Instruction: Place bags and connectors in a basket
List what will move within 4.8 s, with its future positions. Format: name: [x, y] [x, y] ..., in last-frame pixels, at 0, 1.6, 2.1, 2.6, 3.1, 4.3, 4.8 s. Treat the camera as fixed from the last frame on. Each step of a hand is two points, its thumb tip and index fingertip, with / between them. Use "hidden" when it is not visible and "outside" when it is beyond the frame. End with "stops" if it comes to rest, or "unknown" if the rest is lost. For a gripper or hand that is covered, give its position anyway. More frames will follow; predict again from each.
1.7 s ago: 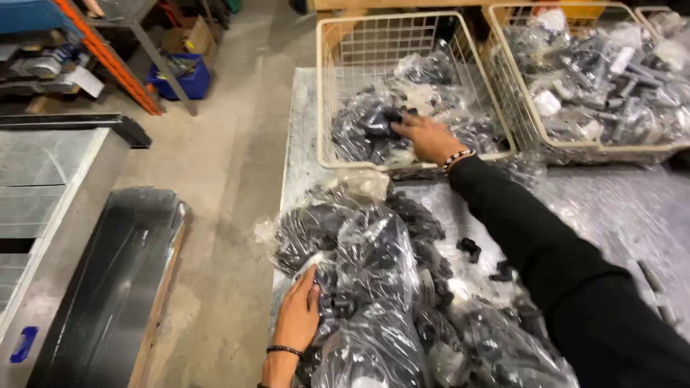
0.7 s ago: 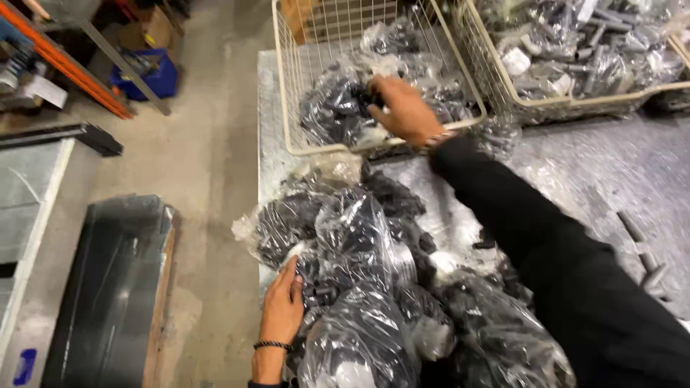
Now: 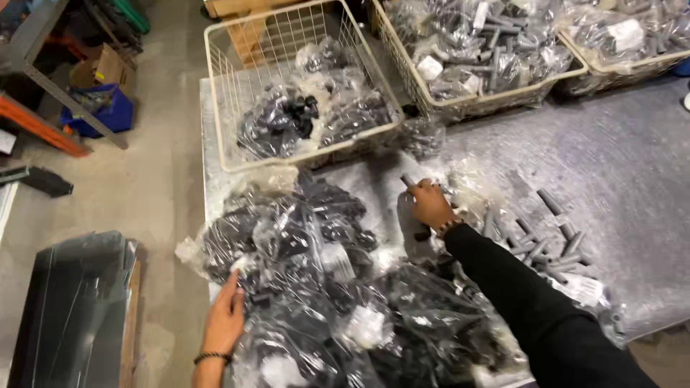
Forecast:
black elbow connector: [410, 110] [411, 108] [410, 104] [408, 98] [376, 119] [380, 168] [380, 168]
small clear bag of gray connectors: [422, 137] hidden hidden hidden hidden [419, 151] [451, 65]
left hand: [241, 291]/[237, 270] [260, 365]/[225, 349] unknown
right hand: [414, 201]/[407, 191] [406, 127]/[405, 107] [396, 117]/[394, 115] [404, 99]/[402, 95] [384, 114]/[373, 102] [434, 170]/[427, 138] [452, 88]/[452, 61]

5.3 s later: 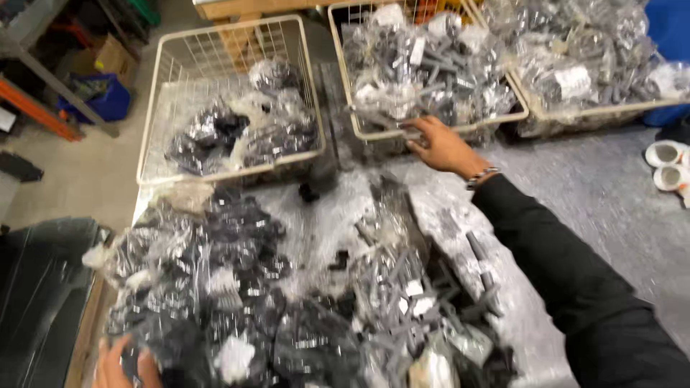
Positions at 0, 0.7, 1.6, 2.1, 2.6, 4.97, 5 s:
narrow yellowish bag of gray connectors: [388, 210] [398, 233] [456, 138] [438, 69] [440, 62] stops
right hand: [407, 144]/[400, 127] [407, 218]/[405, 217] [480, 129]/[473, 125] [426, 82]/[422, 73] [418, 144]/[411, 135] [450, 155]/[445, 148] [457, 172]/[451, 166]

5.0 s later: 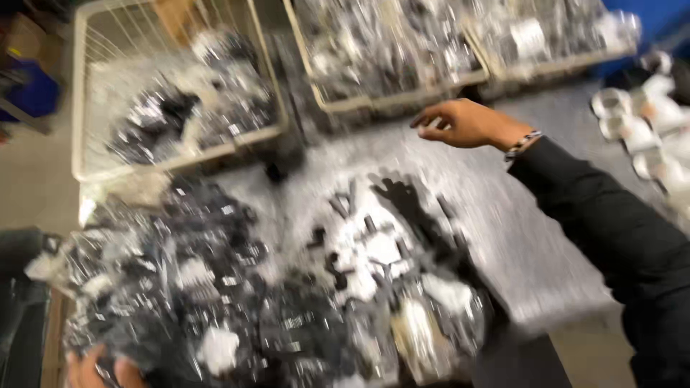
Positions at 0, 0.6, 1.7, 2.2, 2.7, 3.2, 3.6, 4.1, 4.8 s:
white-labeled bag of gray connectors: [451, 296] [451, 299] [550, 174] [554, 40] [508, 26] [528, 30] stops
gray tee connector: hidden hidden hidden hidden hidden [530, 222] [528, 218] [494, 158] [416, 18]
left hand: [117, 353]/[103, 347] [123, 351]/[109, 342] [467, 209]/[457, 195] [427, 189]/[412, 165] [411, 194]/[397, 174] [422, 185]/[412, 159] [433, 179]/[421, 153] [404, 196]/[395, 166] [395, 205]/[392, 172]
right hand: [419, 134]/[413, 129] [453, 332]/[468, 280] [587, 186]/[578, 147] [591, 47]/[596, 2] outside [541, 31]/[529, 12] [554, 205]/[548, 189] [519, 162]/[520, 153] [431, 21]/[419, 17]

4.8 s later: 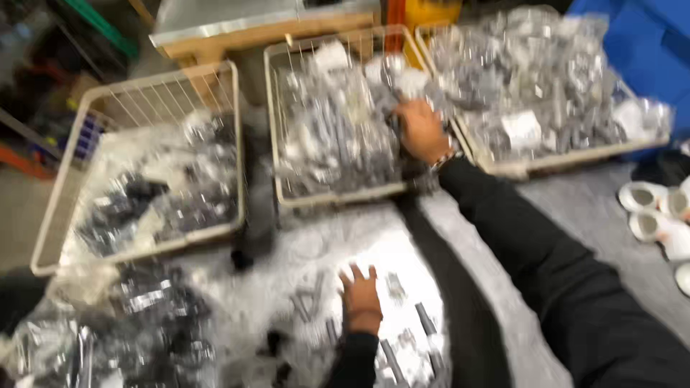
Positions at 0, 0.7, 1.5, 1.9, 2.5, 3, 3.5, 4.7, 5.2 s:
gray pipe connector: [425, 318] [420, 312] [409, 103] hidden hidden hidden hidden hidden hidden
gray tee connector: [438, 376] [438, 376] [438, 376] [438, 376] [384, 348] [387, 114] hidden hidden hidden
pair of gray tee connectors: [307, 299] [307, 299] [307, 299] [307, 299] [306, 296] [302, 298] [304, 294] [364, 95] hidden
left hand: [371, 310]/[372, 270] [376, 301]/[369, 264] [370, 308]/[369, 271] [368, 304]/[368, 270] [339, 320]/[320, 281] [340, 325]/[319, 282] [337, 323]/[317, 282] [357, 99]/[368, 95] [367, 129]/[365, 124]
right hand: [402, 128]/[391, 123] [428, 332]/[420, 305] [407, 118]/[405, 100] [408, 275]/[404, 263] [392, 369]/[396, 337] [394, 123]/[398, 120] [382, 166]/[374, 156] [445, 288]/[415, 255] [436, 287]/[415, 257]

